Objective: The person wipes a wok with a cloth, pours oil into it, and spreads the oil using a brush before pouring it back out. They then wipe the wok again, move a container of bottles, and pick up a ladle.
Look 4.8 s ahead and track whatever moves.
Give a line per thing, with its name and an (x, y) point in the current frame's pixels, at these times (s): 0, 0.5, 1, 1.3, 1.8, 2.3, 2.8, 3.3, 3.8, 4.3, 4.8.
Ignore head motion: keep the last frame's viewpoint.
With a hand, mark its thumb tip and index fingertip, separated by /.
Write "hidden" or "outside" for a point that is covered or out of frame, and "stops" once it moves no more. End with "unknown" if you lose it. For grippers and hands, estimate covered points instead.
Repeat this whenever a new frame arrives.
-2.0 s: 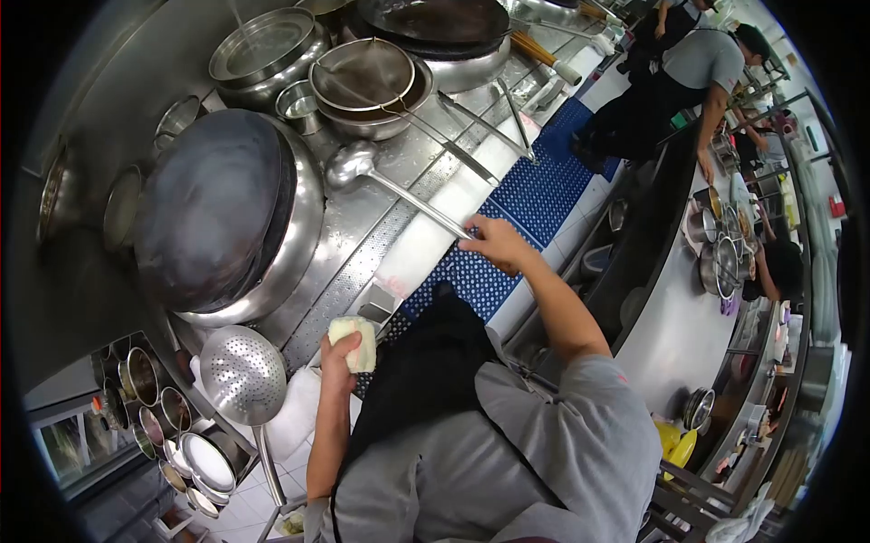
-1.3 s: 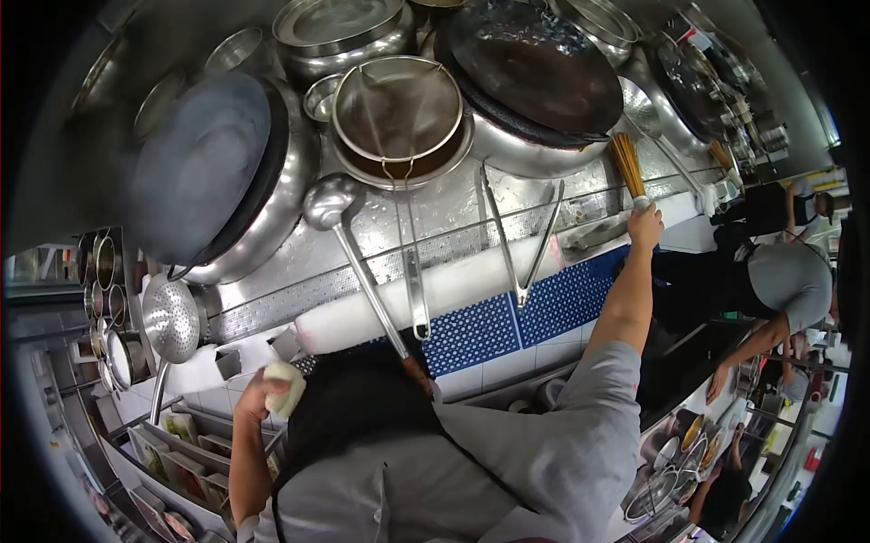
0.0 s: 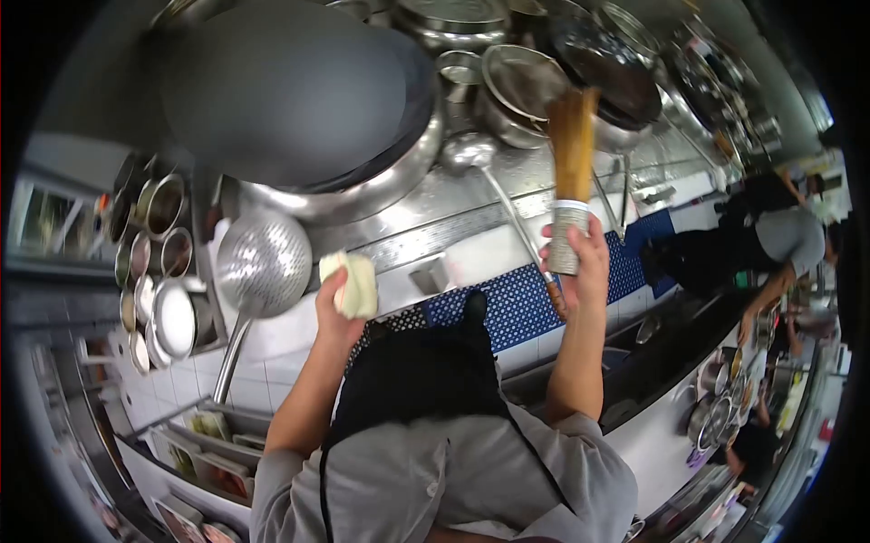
large black wok: (347, 102) (347, 102) (330, 100) (334, 103) (319, 110) (316, 113) (326, 94) (332, 76) (376, 88) (296, 124) (316, 108)
pale yellow folded cloth: (351, 284) (329, 191) (331, 188) (330, 190) (309, 199) (270, 216) (269, 193) (283, 201) (296, 252) (265, 241) (309, 192)
bamboo wok brush: (571, 176) (300, 160) (377, 112) (337, 57) (384, 133) (326, 175) (351, 142) (346, 145) (339, 187) (434, 181) (455, 187)
left hand: (337, 268)/(359, 259) (297, 175)/(327, 171) (321, 162)/(331, 169) (328, 171)/(329, 172) (305, 178)/(309, 182) (274, 197)/(270, 197) (282, 181)/(274, 173) (301, 193)/(277, 181) (313, 246)/(281, 226) (269, 225)/(262, 219) (308, 177)/(301, 179)
right hand: (570, 226)/(570, 207) (333, 161)/(331, 134) (411, 129)/(404, 116) (333, 86)/(334, 82) (418, 143)/(412, 123) (356, 202)/(355, 174) (365, 186)/(371, 163) (360, 200)/(378, 166) (370, 245)/(383, 207) (463, 258)/(486, 219) (486, 244)/(496, 218)

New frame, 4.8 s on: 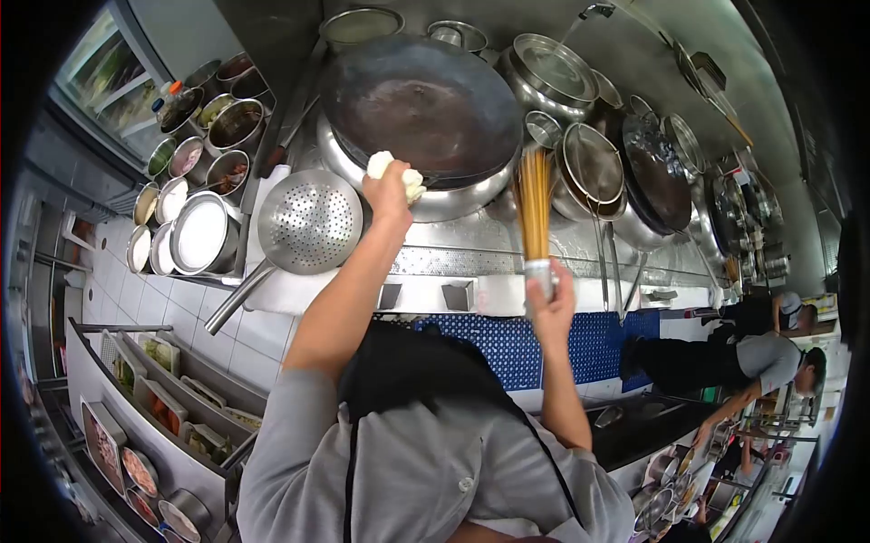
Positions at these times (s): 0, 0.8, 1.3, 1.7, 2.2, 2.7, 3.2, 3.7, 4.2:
pale yellow folded cloth: (397, 176) (403, 174) (405, 178) (408, 178) (407, 202) (446, 187) stops
bamboo wok brush: (536, 224) (400, 105) (419, 72) (500, 40) (510, 90) (428, 147) (391, 127) (581, 58) (476, 146)
left hand: (404, 163)/(393, 162) (413, 161)/(407, 165) (412, 163)/(410, 167) (415, 160)/(413, 165) (429, 204)/(402, 182) (447, 206)/(442, 174) (449, 206)/(438, 178) stops
right hand: (532, 280)/(545, 263) (420, 126)/(428, 110) (428, 94)/(442, 85) (503, 68)/(519, 52) (533, 101)/(535, 81) (482, 152)/(458, 135) (423, 149)/(420, 136) (581, 95)/(606, 78) (482, 211)/(509, 174)

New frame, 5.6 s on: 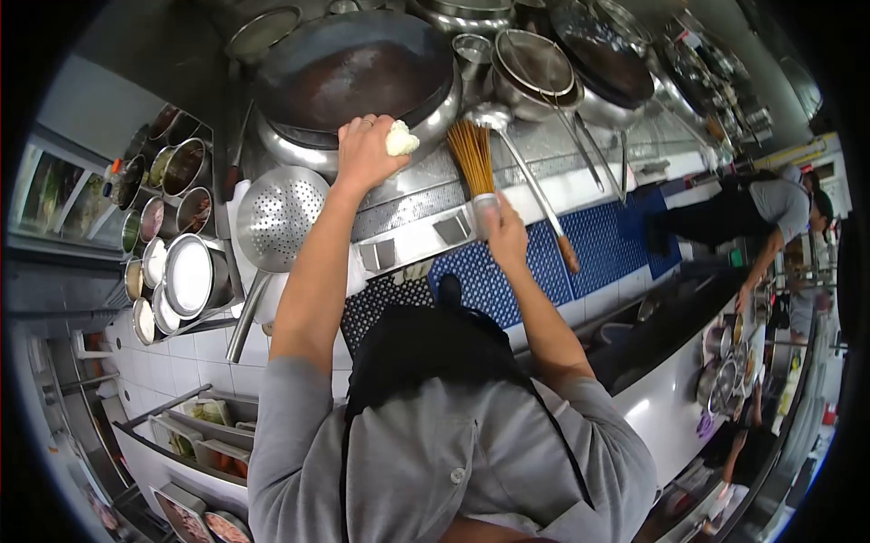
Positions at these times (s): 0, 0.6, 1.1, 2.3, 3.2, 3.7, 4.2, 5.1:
pale yellow folded cloth: (400, 138) (399, 155) (408, 173) (399, 156) (401, 164) (399, 167) (401, 163) (400, 149)
steel ladle with wooden handle: (527, 176) (527, 176) (527, 176) (527, 176) (527, 176) (527, 176) (527, 176) outside
left hand: (404, 157)/(392, 130) (402, 166)/(394, 140) (416, 182)/(405, 154) (408, 157)/(397, 127) (403, 174)/(392, 147) (398, 179)/(388, 153) (397, 178)/(386, 150) (407, 162)/(396, 132)
right hand: (489, 212)/(499, 195) (472, 307)/(474, 306) (461, 260)/(465, 253) (461, 248)/(464, 249) (481, 303)/(484, 304) (494, 275)/(494, 282) (552, 244)/(564, 232) (488, 4)/(490, 12)

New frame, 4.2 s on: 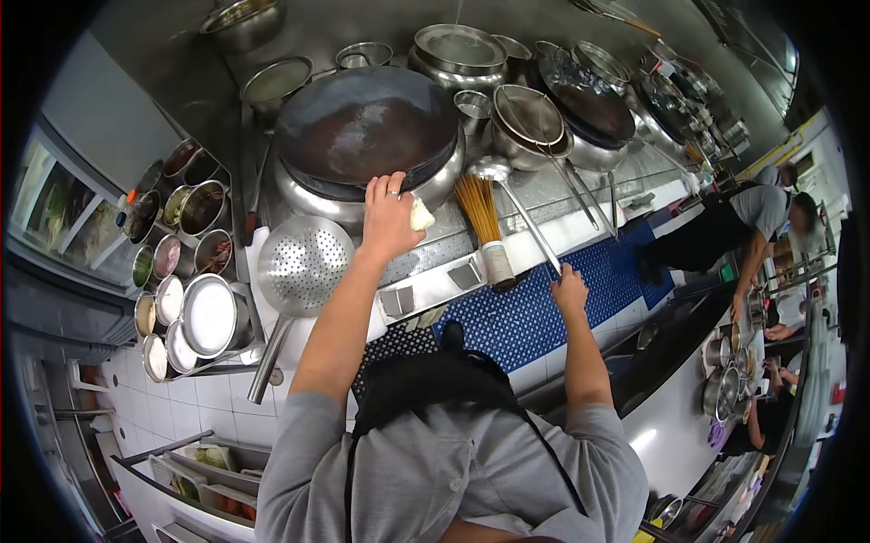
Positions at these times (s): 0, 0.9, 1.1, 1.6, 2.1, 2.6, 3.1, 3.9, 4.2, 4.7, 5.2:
pale yellow folded cloth: (420, 214) (419, 201) (420, 202) (418, 205) (420, 213) (442, 282) (443, 280) (429, 282) stops
steel ladle with wooden handle: (527, 223) (502, 41) (485, 16) (498, 119) (507, 206) (499, 221) (499, 244) stops
left hand: (418, 228)/(408, 202) (427, 213)/(417, 186) (427, 212)/(417, 184) (423, 216)/(416, 186) (419, 226)/(409, 199) (439, 296)/(426, 256) (448, 301)/(436, 260) (430, 385)/(422, 390) (386, 452)/(383, 454) (318, 446)/(318, 445) (310, 445)/(313, 446)
right hand: (554, 283)/(565, 271) (491, 64)/(492, 71) (471, 37)/(472, 44) (507, 181)/(511, 186) (517, 274)/(524, 265) (510, 294)/(515, 276) (456, 343)/(463, 339) (446, 383)/(445, 381) (498, 355)/(496, 355) (384, 378)/(392, 377) (342, 402)/(354, 396)

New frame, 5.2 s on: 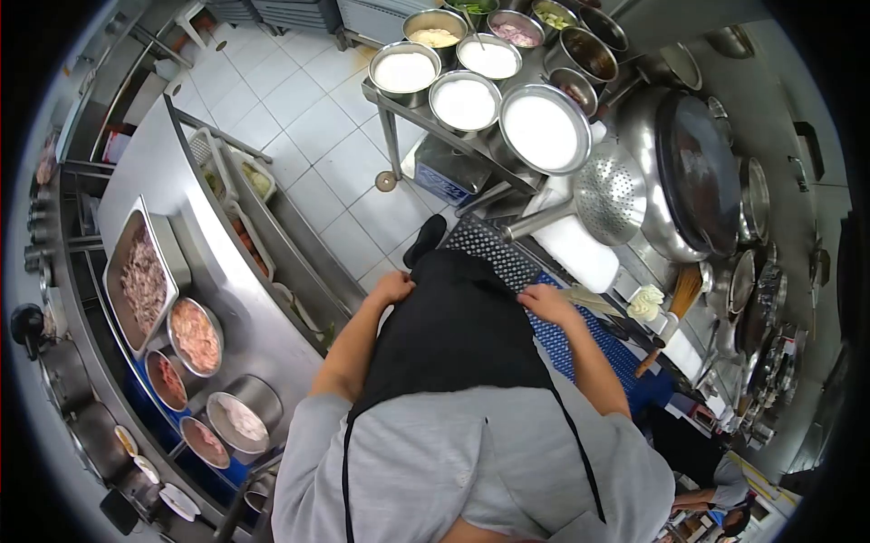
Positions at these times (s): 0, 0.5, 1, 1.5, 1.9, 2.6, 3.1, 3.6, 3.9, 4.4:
steel pot holding sauce bottles: outside outside outside outside outside outside outside outside outside (646, 136)
blue-capped sauce bottle: outside outside outside outside outside outside outside outside outside (660, 90)
left hand: (413, 284)/(407, 285) (316, 200)/(310, 204) (344, 149)/(341, 148) (320, 77)/(319, 78) outside/(414, 3) outside outside outside outside (637, 81)/(634, 87)
right hand: (519, 299)/(523, 302) (609, 169)/(606, 176) (569, 86)/(563, 92) (460, 39)/(459, 57) outside/(508, 4) outside (423, 23)/(426, 34) (381, 193)/(378, 195) (374, 254)/(366, 252) (464, 345)/(451, 337)

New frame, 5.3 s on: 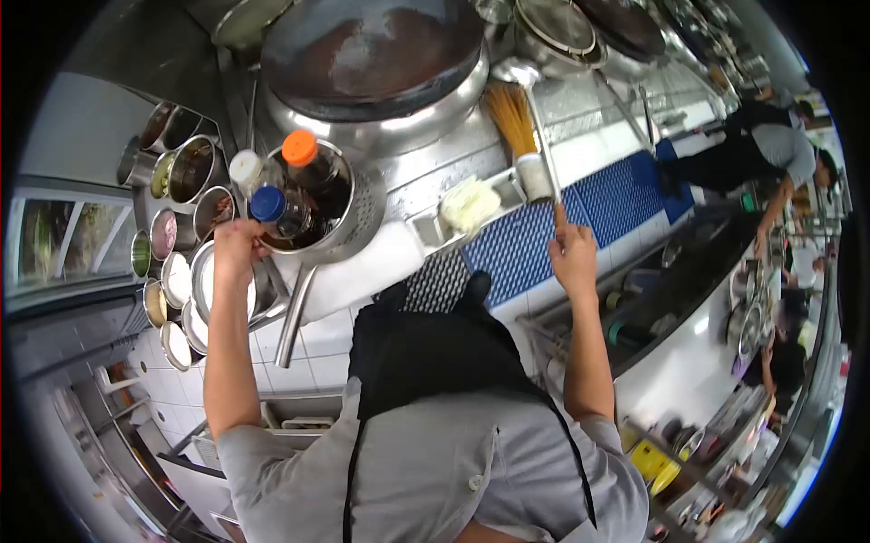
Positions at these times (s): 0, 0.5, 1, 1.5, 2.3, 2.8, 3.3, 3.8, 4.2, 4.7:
steel ladle with wooden handle: (541, 143) (555, 123) outside outside outside (501, 36) outside outside outside (495, 21)
blue-capped sauce bottle: (283, 214) (305, 219) (310, 222) (314, 218) (314, 218) (314, 218) (311, 218) (305, 225) stops
left hand: (259, 225)/(258, 232) (289, 243)/(290, 246) (288, 235)/(297, 242) (293, 306)/(297, 302) (316, 308)/(321, 302) (297, 254)/(300, 252) (331, 202)/(286, 211) (323, 220)/(285, 215) (326, 210)/(284, 217) (319, 213)/(288, 217)
right hand: (554, 246)/(558, 234) (565, 200)/(569, 190) outside outside outside (554, 46)/(537, 52) outside outside outside (550, 33)/(526, 35)

